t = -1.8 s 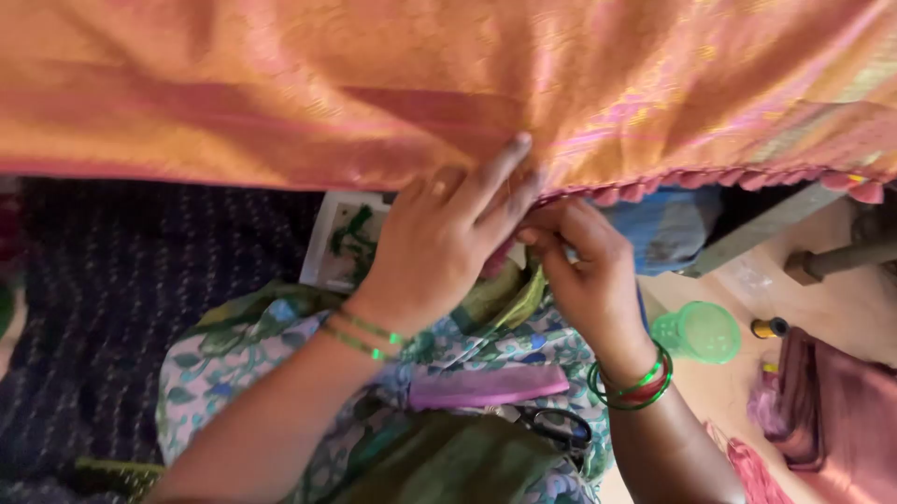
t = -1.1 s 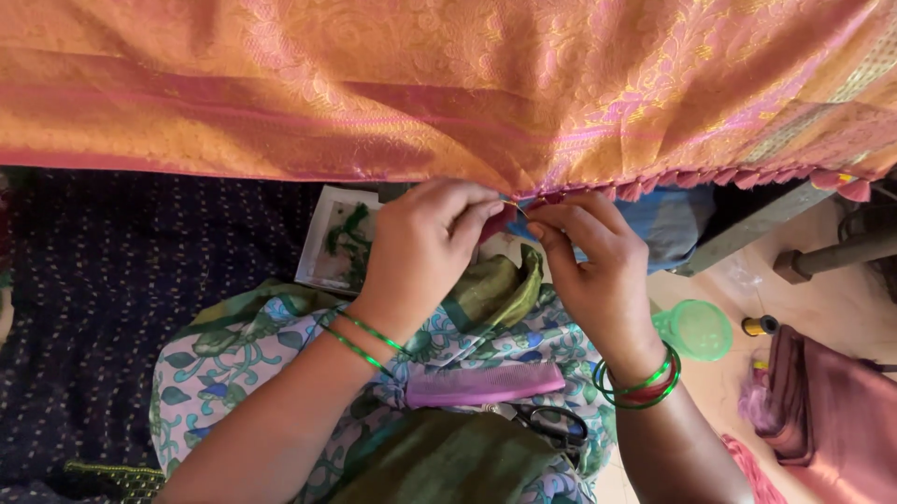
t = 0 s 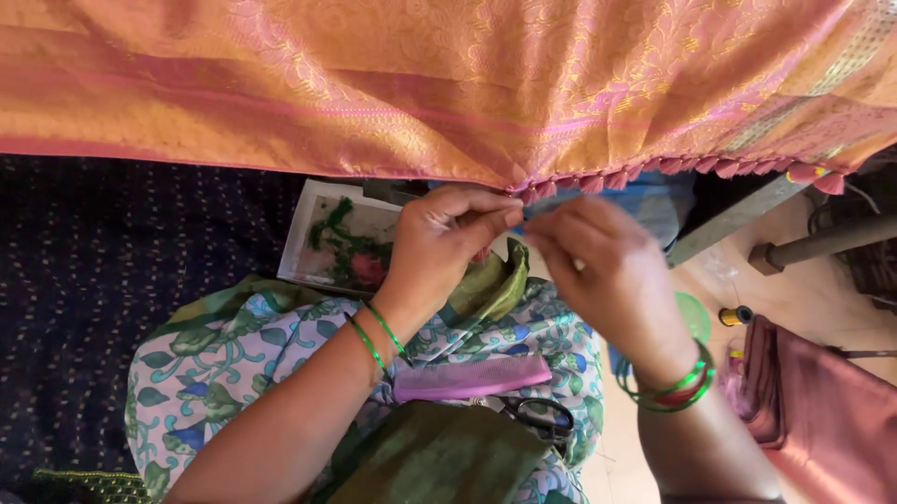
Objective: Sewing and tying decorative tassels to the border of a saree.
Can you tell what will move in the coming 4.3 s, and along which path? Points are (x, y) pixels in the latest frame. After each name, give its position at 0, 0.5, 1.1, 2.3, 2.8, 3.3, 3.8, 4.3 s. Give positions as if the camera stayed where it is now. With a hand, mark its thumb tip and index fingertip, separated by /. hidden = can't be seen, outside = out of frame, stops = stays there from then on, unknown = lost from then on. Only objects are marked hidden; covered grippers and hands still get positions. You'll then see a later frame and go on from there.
black-handled scissors: (510, 409) (510, 409) (510, 409) (510, 409) (510, 409) (517, 447) (587, 478) (596, 335)
pink thread bundle with needle: (485, 249) (478, 252) hidden (495, 225) (490, 202) (489, 264) (486, 238) (477, 273)
left hand: (512, 219)/(514, 211) (491, 200)/(492, 205) (503, 208)/(496, 198) (476, 192)/(474, 196) (496, 223)/(493, 222) (501, 226)/(495, 224) (488, 210)/(478, 210) (484, 208)/(478, 214)
right hand: (533, 237)/(536, 230) (514, 194)/(512, 179) (525, 198)/(517, 187) (545, 210)/(552, 213) (511, 250)/(511, 248) (562, 488)/(553, 462) outside/(602, 498) (629, 408)/(628, 396)

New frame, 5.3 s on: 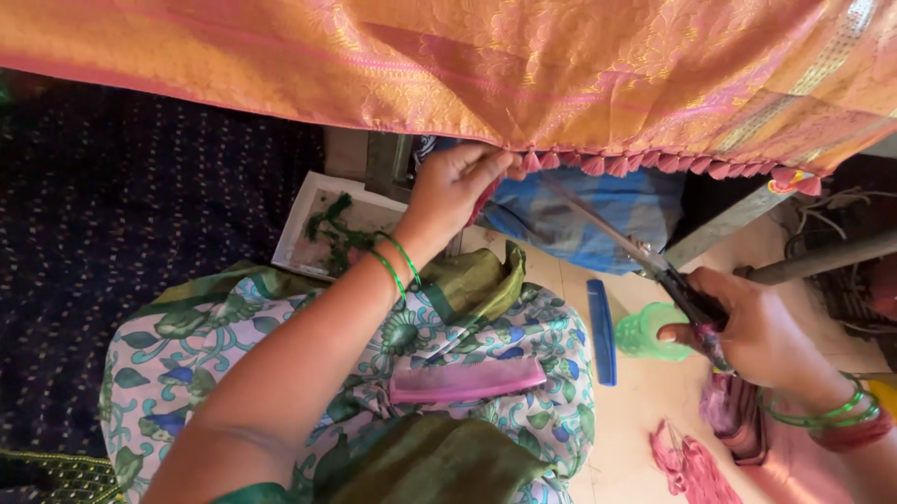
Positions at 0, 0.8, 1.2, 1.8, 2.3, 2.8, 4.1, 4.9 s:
black-handled scissors: (656, 263) (604, 202) (600, 207) (509, 393) (481, 382) stops
pink thread bundle with needle: (484, 199) (489, 207) (488, 209) (396, 336) (374, 342) hidden (485, 253) (458, 225)
orange silk saree: (462, 67) (462, 67) (462, 67) (462, 67) (462, 67) (462, 67) (459, 51) (432, 65)
left hand: (506, 160)/(520, 162) (501, 176)/(512, 185) (497, 176)/(509, 182) (374, 362)/(387, 369) (328, 343)/(345, 347) (395, 244)/(390, 254) (475, 163)/(493, 167) (471, 182)/(480, 174)
right hand: (659, 336)/(689, 311) (631, 278)/(670, 236) (635, 268)/(658, 249) (558, 415)/(546, 401) (413, 326)/(402, 321) (478, 203)/(478, 177) (512, 218)/(507, 221) (491, 195)/(489, 191)

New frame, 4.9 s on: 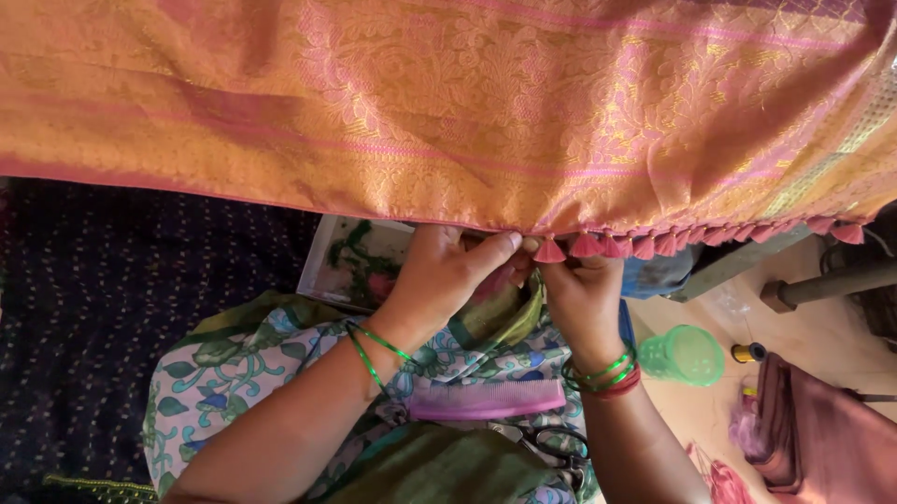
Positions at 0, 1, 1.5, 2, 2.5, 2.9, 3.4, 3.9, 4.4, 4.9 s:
pink comb: (486, 399) (486, 399) (486, 399) (486, 399) (486, 399) (486, 399) (486, 399) (486, 399) (474, 365) (548, 330)
pink thread bundle with needle: (498, 277) (505, 254) (513, 246) (545, 197) (639, 159) (552, 301) (505, 230) (493, 273) (497, 213) (504, 242)
orange silk saree: (476, 123) (475, 108) (479, 110) (464, 103) (467, 108) (469, 114) (451, 101) (454, 120) (492, 147) (466, 159)
left hand: (514, 237)/(523, 227) (521, 206)/(541, 230) (519, 210)/(546, 212) (518, 200)/(545, 210) (524, 224)/(538, 232) (518, 239)/(528, 219) (504, 224)/(515, 237) (502, 220)/(509, 226) (539, 146)/(543, 156) (529, 211)/(536, 227)
right hand: (531, 243)/(529, 239) (555, 223)/(563, 214) (588, 196)/(602, 200) (688, 106)/(718, 103) outside/(858, 93) (628, 409)/(626, 391) (553, 217)/(520, 224) (518, 237)/(500, 245) (507, 365)/(494, 338) (554, 319)/(542, 306)

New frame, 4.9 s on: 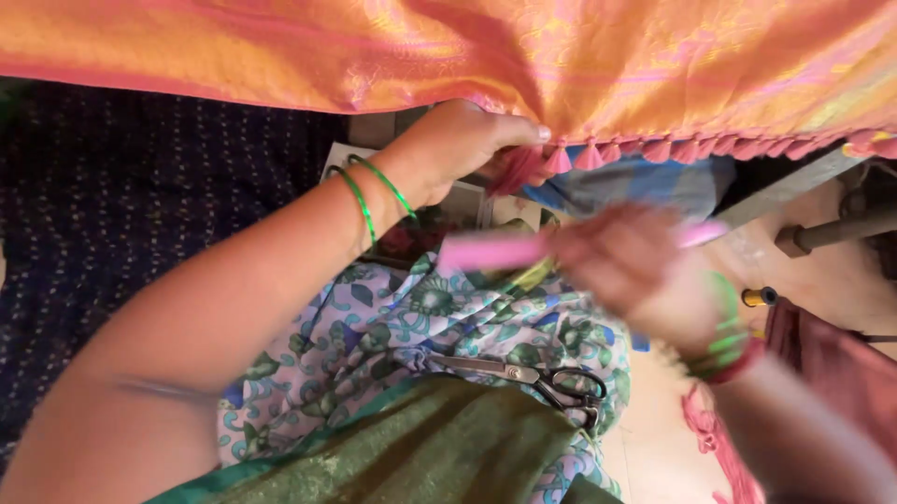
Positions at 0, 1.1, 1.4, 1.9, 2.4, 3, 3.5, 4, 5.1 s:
pink comb: (568, 246) (602, 190) (534, 297) (493, 273) (493, 273) (493, 273) (493, 273) (496, 278) (478, 342)
pink thread bundle with needle: (516, 169) (495, 215) (525, 168) (524, 166) (502, 203) (503, 200) (503, 197) (504, 197) (506, 189)
orange silk saree: (484, 50) (474, 24) (477, 17) (481, 9) (464, 12) (477, 13) (476, 21) (496, 15) (470, 5)
left hand: (542, 133)/(549, 152) (530, 139)/(529, 162) (531, 146)/(529, 153) (515, 182)/(526, 184) (529, 147)/(535, 161) (520, 158)/(516, 132) (526, 158)/(534, 158) (524, 159)/(529, 146) (526, 154)/(535, 160)
right hand: (569, 248)/(557, 233) (624, 192)/(605, 166) (556, 317)/(519, 288) (556, 138)/(544, 148) (519, 179)/(514, 183) (539, 165)/(518, 165) (535, 231)/(515, 224) (501, 296)/(483, 274) (540, 203)/(531, 192)

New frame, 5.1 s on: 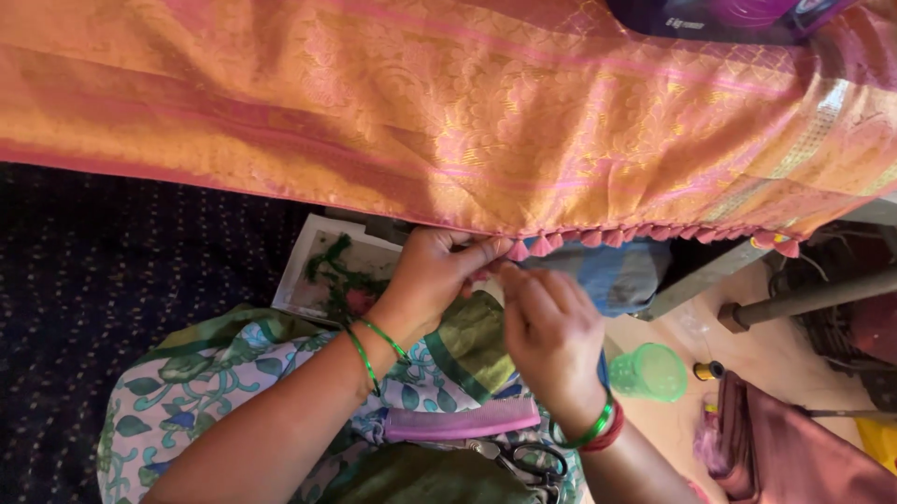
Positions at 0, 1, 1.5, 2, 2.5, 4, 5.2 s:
pink thread bundle with needle: (485, 270) (472, 284) (494, 268) (487, 275) (491, 277) hidden (454, 283)
orange silk saree: (455, 119) (440, 136) (444, 139) (435, 135) (445, 140) (457, 134) (457, 134)
left hand: (502, 240)/(511, 245) (491, 232)/(494, 244) (499, 238)/(501, 253) (493, 238)/(502, 246) (504, 237)/(511, 246) (470, 232)/(475, 225) (482, 242)/(485, 250)
right hand: (515, 286)/(507, 277) (683, 315)/(658, 325) (721, 294)/(732, 290) (491, 309)/(488, 258) (497, 301)/(511, 276) (462, 200)/(456, 186) (510, 247)/(520, 225)

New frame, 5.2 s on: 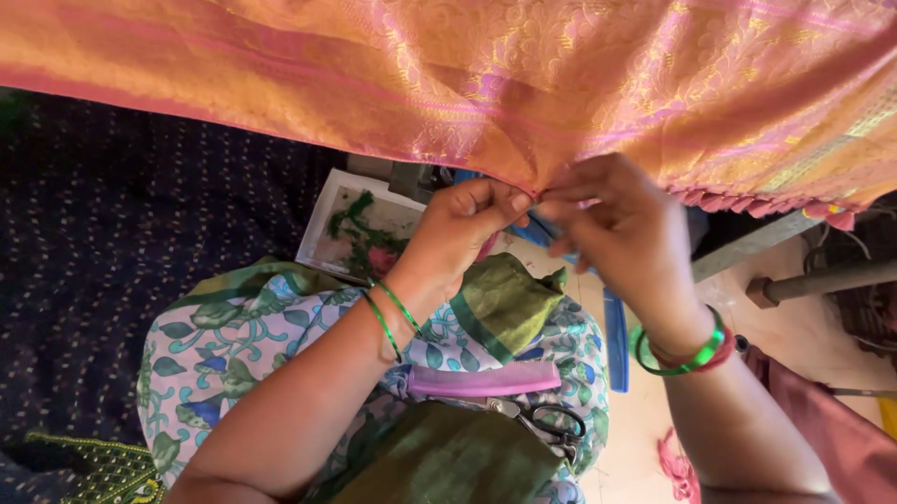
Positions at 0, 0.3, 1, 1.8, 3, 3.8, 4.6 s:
pink thread bundle with needle: (488, 245) (490, 240) hidden hidden (508, 237) (524, 221) (520, 198)
left hand: (520, 202)/(522, 211) (517, 203)/(523, 206) (516, 203)/(516, 194) (515, 208)/(521, 203) (512, 201)/(515, 200) (520, 198)/(519, 197) (506, 183)/(519, 185)
right hand: (553, 208)/(565, 184) (550, 212)/(545, 203) (525, 173)/(523, 164) (555, 223)/(549, 210) (538, 190)/(536, 188) (529, 191)/(530, 200) (534, 187)/(534, 192)

